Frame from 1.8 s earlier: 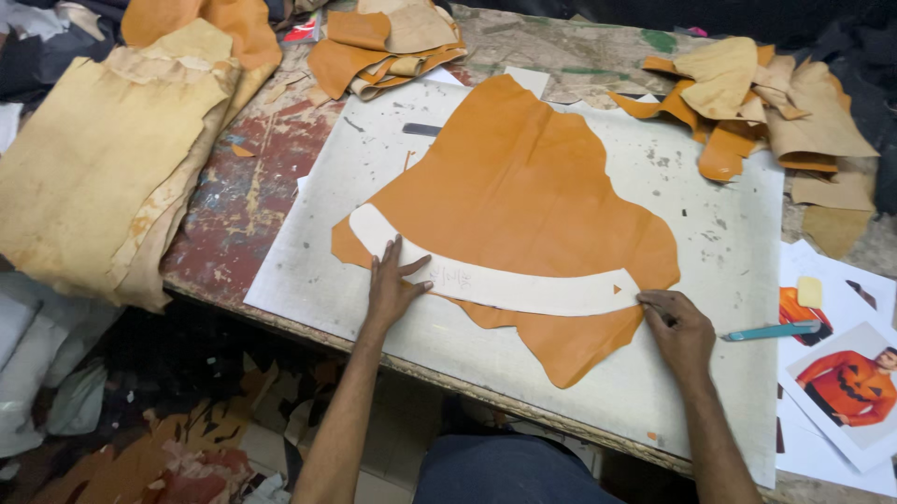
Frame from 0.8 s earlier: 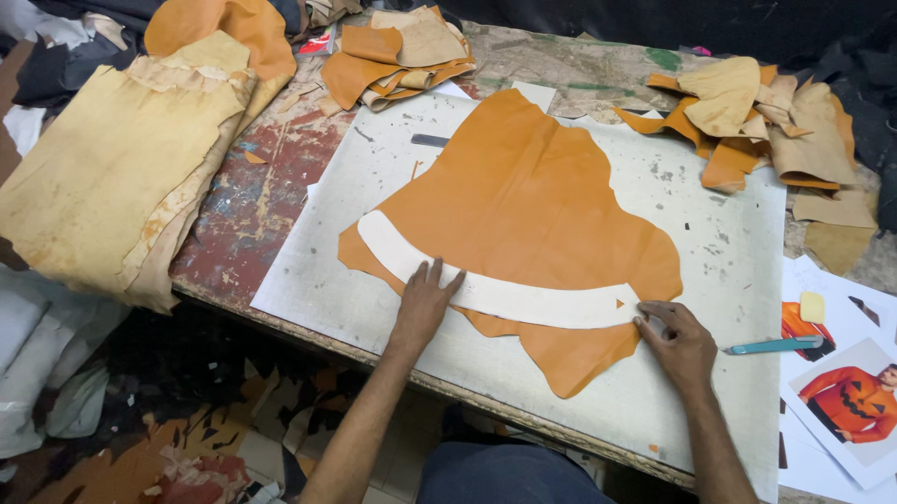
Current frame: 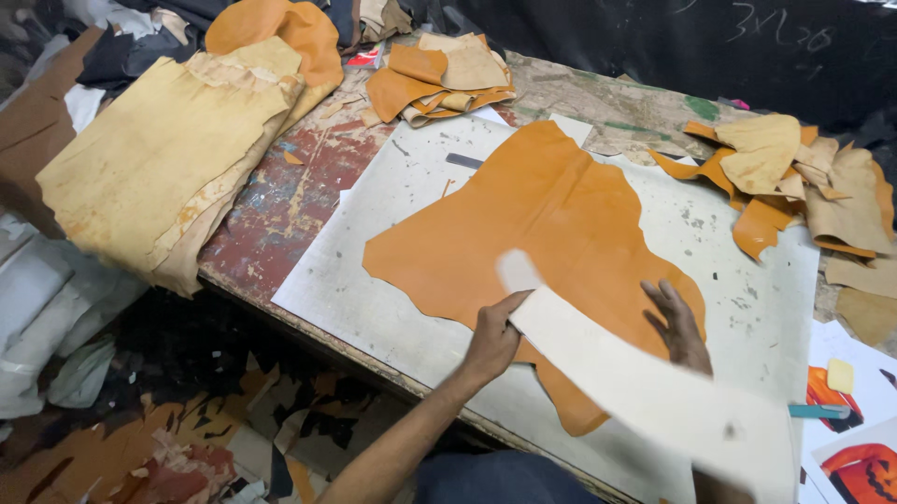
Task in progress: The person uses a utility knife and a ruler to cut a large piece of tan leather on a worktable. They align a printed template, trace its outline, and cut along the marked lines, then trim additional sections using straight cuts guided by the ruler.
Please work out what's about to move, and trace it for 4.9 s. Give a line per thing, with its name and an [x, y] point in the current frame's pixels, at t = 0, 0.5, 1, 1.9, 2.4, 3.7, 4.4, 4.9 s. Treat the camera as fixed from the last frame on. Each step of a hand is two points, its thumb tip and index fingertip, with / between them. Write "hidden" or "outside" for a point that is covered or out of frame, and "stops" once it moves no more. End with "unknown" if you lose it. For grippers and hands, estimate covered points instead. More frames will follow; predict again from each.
curved cereal-box template, blue print with white back: [617, 375] [496, 308] [496, 314] [507, 325] [508, 320] [508, 326] [509, 312] [508, 311]
left hand: [520, 317]/[537, 296] [438, 292]/[417, 282] [465, 294]/[428, 247] [440, 295]/[413, 239] [459, 298]/[420, 233] [468, 325]/[476, 302] [478, 316]/[486, 297] [478, 314]/[487, 294]
right hand: [636, 347]/[666, 287] [590, 331]/[585, 321] [591, 335]/[586, 327] [600, 346]/[594, 328] [613, 390]/[609, 370] [651, 376]/[638, 341] [604, 360]/[643, 348] [607, 363]/[642, 349]

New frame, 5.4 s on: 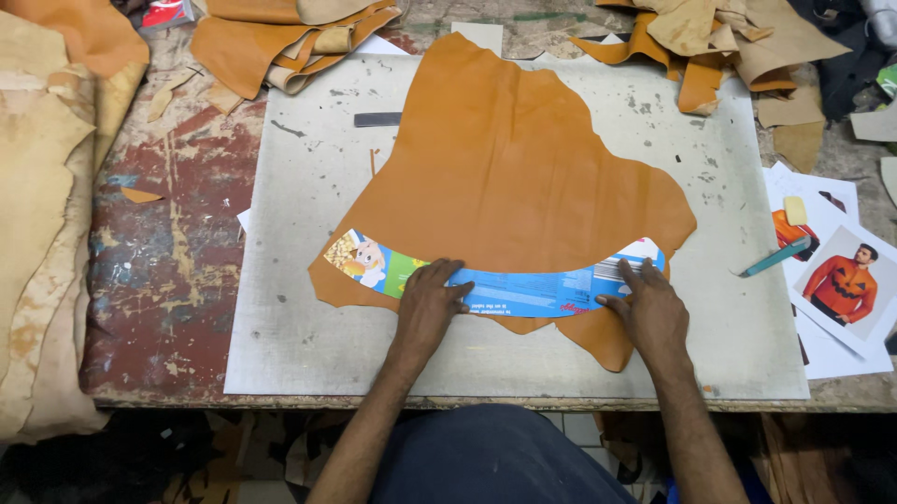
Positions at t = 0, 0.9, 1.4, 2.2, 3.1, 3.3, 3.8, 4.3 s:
curved cereal-box template, blue print with white back: [498, 293] [508, 294] [503, 289] [510, 308] [517, 303] [526, 302] [518, 309] [537, 313]
teal utility knife: [775, 258] [775, 258] [775, 258] [768, 262] [495, 320] [501, 317] [542, 321] [626, 306]
left hand: [465, 310]/[470, 285] [476, 307]/[484, 287] [506, 309]/[554, 281] [552, 298]/[574, 286] [592, 295]/[555, 279] [593, 298]/[552, 280] [557, 294]/[586, 291] [541, 290]/[591, 296]
right hand: [599, 301]/[626, 263] [607, 302]/[634, 266] [611, 297]/[644, 258] [785, 269]/[782, 257] [513, 335]/[486, 318] [515, 336]/[487, 314] [564, 334]/[547, 318] [652, 316]/[631, 309]

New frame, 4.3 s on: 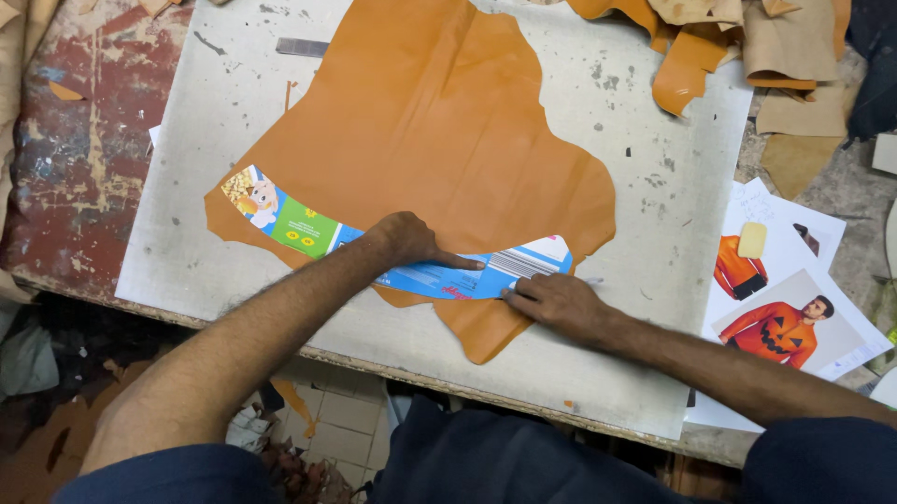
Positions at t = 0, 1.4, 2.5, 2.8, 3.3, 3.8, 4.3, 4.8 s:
curved cereal-box template, blue print with white back: [413, 277] [409, 266] [432, 239] [341, 229] [348, 233] [368, 209] [404, 253] [425, 250]
teal utility knife: [516, 290] [527, 348] [219, 192] [216, 184] [243, 217] [346, 247] [496, 312] [317, 270]
tan leather offcut: hidden hidden hidden hidden hidden [210, 209] [210, 209] [374, 268]
left hand: [426, 255]/[477, 272] [364, 262]/[333, 182] [314, 178]/[285, 116] [309, 184]/[287, 112] [299, 193]/[281, 107] [301, 174]/[275, 114] [332, 237]/[259, 148] [301, 214]/[250, 163]
right hand: [529, 307]/[509, 294] [537, 364]/[524, 343] [209, 206]/[203, 189] [210, 195]/[205, 181] [240, 230]/[224, 218] [347, 260]/[325, 249] [504, 327]/[485, 322] [316, 281]/[315, 265]

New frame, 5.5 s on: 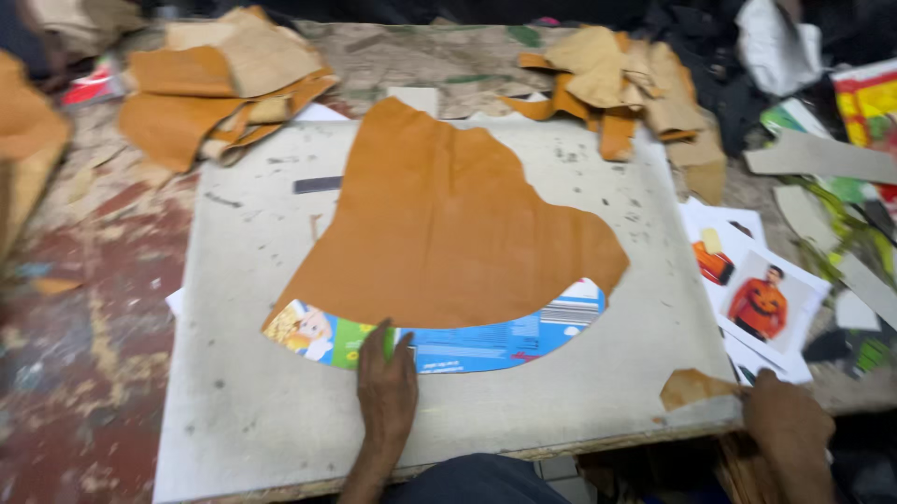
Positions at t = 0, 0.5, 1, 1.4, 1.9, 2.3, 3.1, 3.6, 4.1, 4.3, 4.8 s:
curved cereal-box template, blue print with white back: [448, 349] [493, 353] [480, 349] [477, 352] [460, 345] [472, 349] [471, 350] [469, 353] [464, 354] stops
teal utility knife: [750, 381] [691, 321] [645, 284] [659, 304] [635, 349] [618, 345] [618, 350] [614, 352] [605, 344] stops
left hand: [408, 355]/[407, 333] [604, 337]/[618, 318] [600, 330]/[630, 305] [598, 331]/[626, 302] [514, 365]/[527, 339] [427, 369]/[441, 343] [429, 367]/[439, 340] [417, 362]/[431, 341] [411, 362]/[426, 343] [415, 360]/[425, 341] [416, 370]/[428, 340]
right hand: [754, 393]/[765, 392] [695, 336]/[695, 317] [653, 296]/[645, 281] [673, 322]/[656, 298] [632, 354]/[641, 328] [601, 348]/[614, 324] [600, 349]/[613, 326] [594, 349]/[605, 327] [586, 349]/[597, 326] stops

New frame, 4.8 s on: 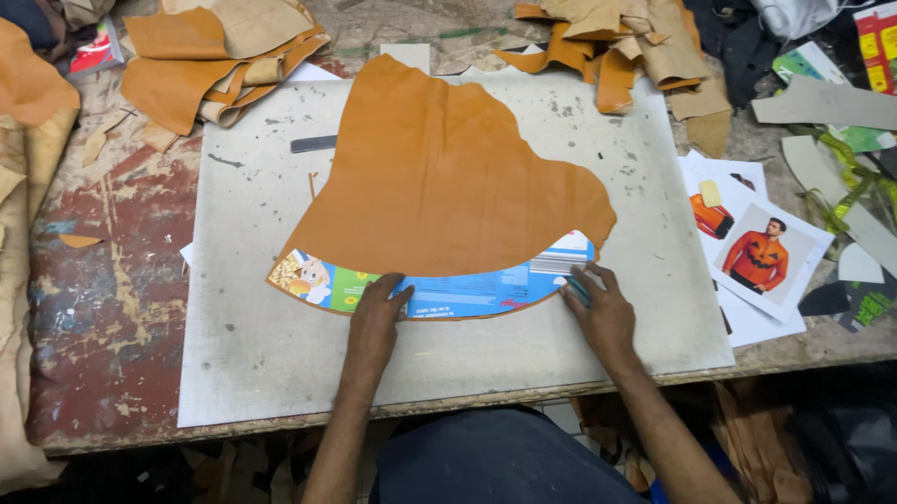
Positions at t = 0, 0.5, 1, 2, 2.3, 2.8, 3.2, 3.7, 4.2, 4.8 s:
curved cereal-box template, blue print with white back: [442, 295] [454, 296] [456, 297] [453, 297] [446, 293] [448, 294] [460, 293] [440, 301] [449, 303] [452, 302]
teal utility knife: [579, 290] [575, 289] [581, 281] [344, 263] [315, 255] [316, 258] [362, 271] [452, 281] [520, 273] [576, 232]
left hand: [399, 316]/[410, 287] [402, 319]/[413, 289] [393, 305]/[381, 281] [388, 295]/[318, 269] [379, 295]/[318, 266] [380, 293]/[325, 263] [402, 308]/[314, 270] [397, 319]/[307, 274] stops
right hand: [563, 292]/[575, 272] [565, 292]/[577, 270] [570, 292]/[581, 271] [356, 272]/[352, 258] [324, 257]/[319, 242] [323, 266]/[322, 253] [378, 282]/[364, 268] [469, 294]/[449, 277] [534, 280]/[514, 271] [590, 241]/[570, 236]

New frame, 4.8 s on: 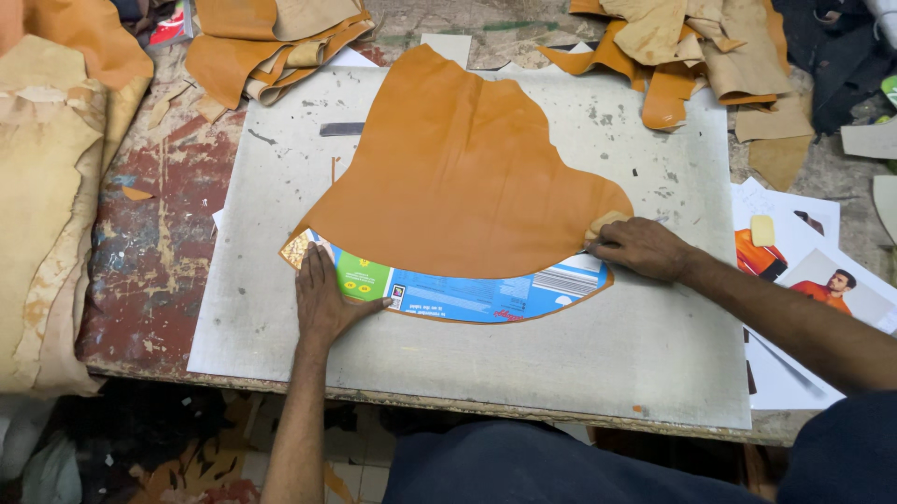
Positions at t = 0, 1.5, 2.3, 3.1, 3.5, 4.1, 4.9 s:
curved cereal-box template, blue print with white back: [448, 297] [399, 280] [386, 269] [594, 290] outside outside hidden
teal utility knife: [597, 244] [298, 219] [344, 195] [636, 294] [746, 263] hidden hidden
curved tan leather strip: hidden hidden hidden [422, 278] [475, 239] outside outside
left hand: [391, 304]/[316, 248] [363, 275]/[324, 234] [354, 271]/[319, 233] [339, 253]/[334, 255] [341, 196]/[341, 190] [793, 184]/[847, 93] [613, 239]/[620, 229]
right hand: [610, 256]/[589, 247] [314, 229]/[290, 217] [349, 206]/[342, 197] [636, 300]/[635, 283] [708, 261]/[730, 232] [824, 212]/[865, 178] outside

